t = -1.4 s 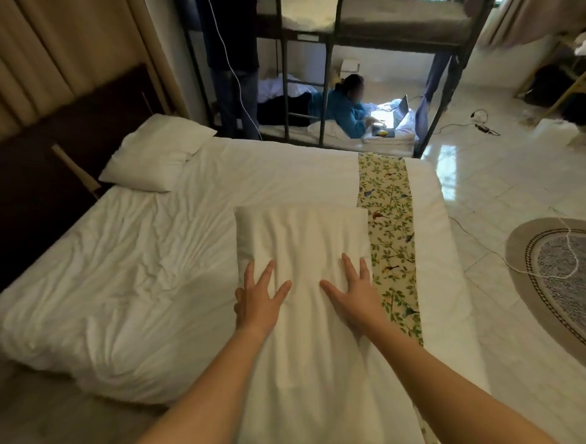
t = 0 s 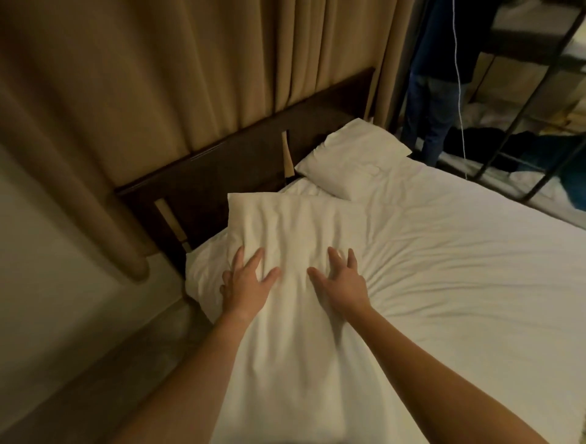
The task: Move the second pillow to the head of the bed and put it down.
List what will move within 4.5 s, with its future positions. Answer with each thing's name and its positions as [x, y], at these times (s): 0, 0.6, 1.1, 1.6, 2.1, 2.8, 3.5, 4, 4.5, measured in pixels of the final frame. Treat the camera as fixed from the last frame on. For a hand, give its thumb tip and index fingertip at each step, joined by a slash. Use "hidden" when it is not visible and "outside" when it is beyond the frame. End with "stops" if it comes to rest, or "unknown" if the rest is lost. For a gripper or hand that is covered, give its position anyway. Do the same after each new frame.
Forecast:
white pillow: [301, 316] [276, 265] [274, 251] [278, 243] [272, 238] stops
left hand: [278, 268]/[262, 250] [257, 213]/[250, 201] [256, 194]/[256, 183] [266, 189]/[267, 178] [268, 189]/[271, 180] [260, 197]/[263, 190] [277, 192]/[283, 184] [267, 189]/[270, 183] [252, 206]/[257, 198]
right hand: [309, 268]/[332, 248] [280, 213]/[305, 204] [275, 199]/[302, 197] [283, 194]/[307, 194] [277, 195]/[299, 198] [271, 203]/[289, 205] [288, 194]/[302, 193] [302, 213]/[315, 221] [268, 209]/[282, 207]

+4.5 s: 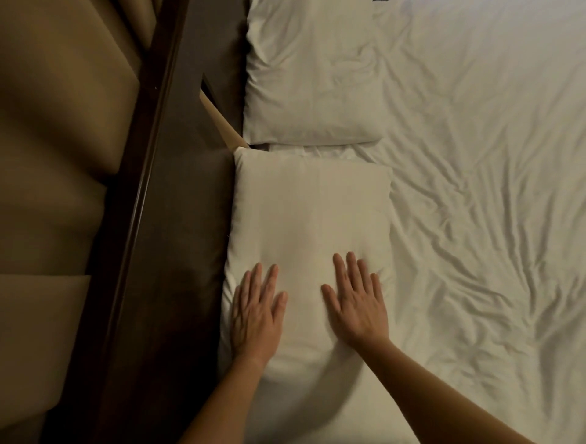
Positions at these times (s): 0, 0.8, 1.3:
left hand: [280, 295]/[270, 268] [291, 329]/[280, 296] [282, 362]/[271, 328]
right hand: [328, 284]/[342, 255] [320, 335]/[341, 298] [353, 354]/[378, 323]

